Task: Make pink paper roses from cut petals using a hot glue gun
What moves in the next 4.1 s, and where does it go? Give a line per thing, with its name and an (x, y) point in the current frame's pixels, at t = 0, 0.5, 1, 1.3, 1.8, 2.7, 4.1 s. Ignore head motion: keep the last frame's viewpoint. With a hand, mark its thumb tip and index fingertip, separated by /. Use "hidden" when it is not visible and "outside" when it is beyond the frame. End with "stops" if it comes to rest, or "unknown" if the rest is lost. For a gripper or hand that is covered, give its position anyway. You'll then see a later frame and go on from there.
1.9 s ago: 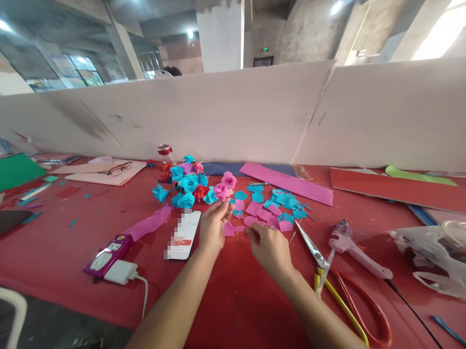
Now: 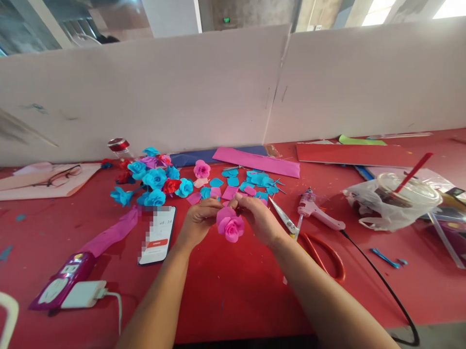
pink paper rose: (231, 226) (231, 227) (227, 225) (228, 226) (226, 226) (231, 225) (208, 188)
left hand: (228, 221)/(222, 219) (227, 217)/(229, 221) (224, 219)/(226, 219) (226, 220)/(228, 223) (227, 220)/(227, 222) (229, 219)/(229, 222) (209, 196)/(210, 197)
right hand: (236, 195)/(234, 213) (231, 204)/(238, 220) (240, 195)/(238, 217) (240, 189)/(234, 219) (245, 188)/(233, 207) (250, 182)/(225, 194) (318, 215)/(315, 204)

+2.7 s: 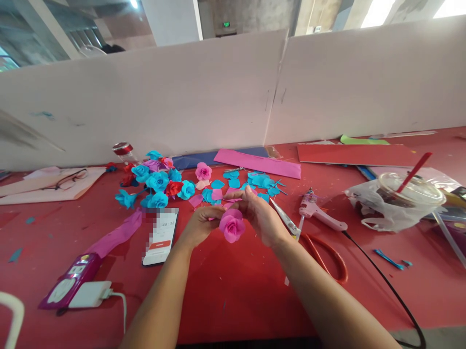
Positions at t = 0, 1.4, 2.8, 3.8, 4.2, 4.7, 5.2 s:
pink paper rose: (232, 226) (209, 190) (216, 192) (218, 192) (217, 191) (212, 190) (211, 188)
pink hot glue gun: (314, 210) (310, 207) (252, 204) (246, 205) (245, 204) (260, 196) (306, 206)
left hand: (230, 221)/(231, 223) (210, 197)/(211, 199) (216, 199)/(217, 201) (219, 201)/(219, 200) (219, 201)/(219, 200) (215, 199)/(214, 201) (213, 198)/(214, 198)
right hand: (250, 184)/(225, 196) (320, 216)/(316, 205) (247, 210)/(245, 212) (243, 212)/(242, 216) (241, 213)/(245, 223) (256, 204)/(254, 203) (319, 212)/(306, 205)

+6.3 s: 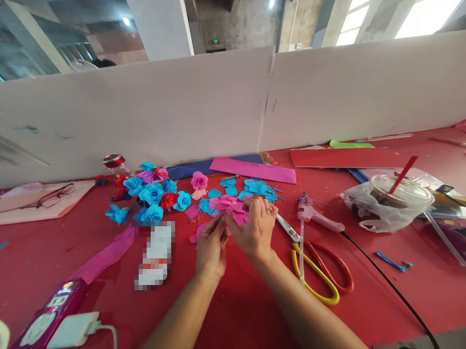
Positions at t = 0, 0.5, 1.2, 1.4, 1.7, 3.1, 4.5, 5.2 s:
pink paper rose: (225, 205) (223, 204) (222, 204) (223, 204) (221, 203) (216, 219) (216, 220) (220, 207)
left hand: (229, 218)/(225, 212) (225, 217)/(223, 214) (222, 217)/(220, 214) (226, 218)/(224, 214) (224, 216)/(223, 214) (198, 209)/(203, 201) (201, 210)/(201, 202) (219, 215)/(221, 206)
right hand: (232, 208)/(241, 210) (235, 207)/(248, 202) (231, 214)/(237, 208) (228, 208)/(231, 213) (223, 214)/(223, 212) (219, 224)/(214, 219) (219, 225)/(214, 218) (222, 219)/(218, 214)

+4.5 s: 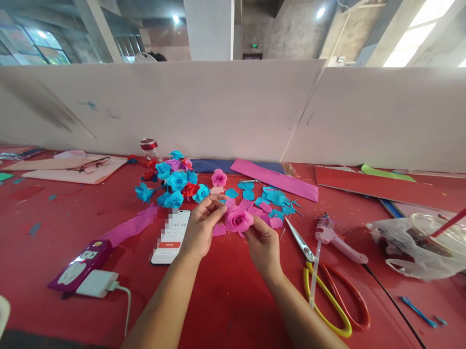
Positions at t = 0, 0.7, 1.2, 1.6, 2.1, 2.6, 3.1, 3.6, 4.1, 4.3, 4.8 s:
pink paper rose: (238, 218) (242, 207) (240, 207) (239, 207) (240, 213) (239, 222) (236, 218) (239, 219) (238, 211) (240, 211) (236, 222)
left hand: (227, 205)/(227, 198) (241, 214)/(242, 207) (241, 215)/(241, 211) (240, 214)/(241, 206) (247, 222)/(245, 209) (245, 225)/(244, 217) (240, 222)/(242, 214) (242, 224)/(243, 215) (245, 222)/(243, 210) (245, 221)/(246, 212) (239, 224)/(242, 214)
right hand: (239, 224)/(235, 216) (243, 219)/(238, 213) (241, 220)/(235, 213) (241, 221)/(236, 215) (244, 222)/(239, 216) (246, 225)/(238, 221) (255, 216)/(249, 220) (254, 214)/(250, 217) (239, 223)/(235, 221) (239, 222)/(235, 222) (253, 219)/(251, 225)

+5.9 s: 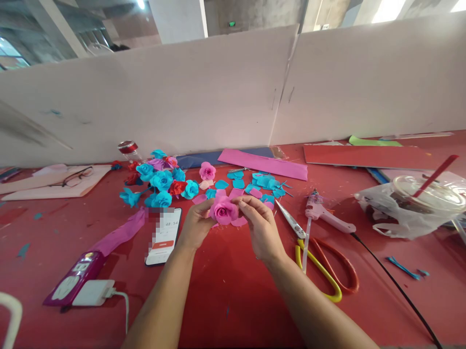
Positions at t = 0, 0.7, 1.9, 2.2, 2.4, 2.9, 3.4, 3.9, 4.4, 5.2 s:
pink paper rose: (224, 210) (225, 211) (227, 212) (228, 205) (221, 206) (221, 207) (224, 208) (221, 205) (218, 204) (215, 205)
left hand: (227, 216)/(227, 203) (229, 217)/(230, 205) (234, 218)/(234, 206) (233, 214)/(234, 207) (222, 208)/(222, 200) (218, 207)/(223, 199) (221, 208)/(226, 202) (221, 208)/(224, 206) (219, 207)/(222, 200) (217, 207)/(217, 200)
right hand: (241, 202)/(234, 203) (238, 205)/(239, 199) (235, 216)/(223, 216) (232, 214)/(224, 217) (237, 210)/(236, 207) (233, 207)/(232, 214) (233, 207)/(233, 208) (237, 204)/(230, 214) (228, 212)/(228, 217) (221, 217)/(222, 220)

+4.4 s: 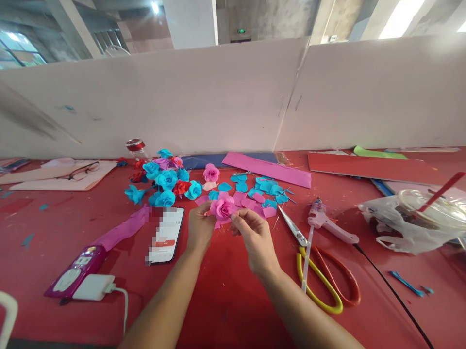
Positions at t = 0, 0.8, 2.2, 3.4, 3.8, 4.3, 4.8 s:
pink paper rose: (223, 207) (220, 207) (222, 206) (222, 206) (224, 207) (222, 206) (209, 199)
left hand: (223, 210)/(226, 203) (221, 209)/(221, 202) (221, 210)/(223, 200) (220, 212)/(224, 204) (220, 212)/(222, 204) (221, 214)/(222, 209) (216, 200)/(214, 197)
right hand: (233, 215)/(232, 220) (226, 220)/(226, 223) (228, 218)/(229, 220) (227, 218)/(229, 222) (224, 221)/(227, 223) (220, 223)/(222, 228) (232, 218)/(233, 215)

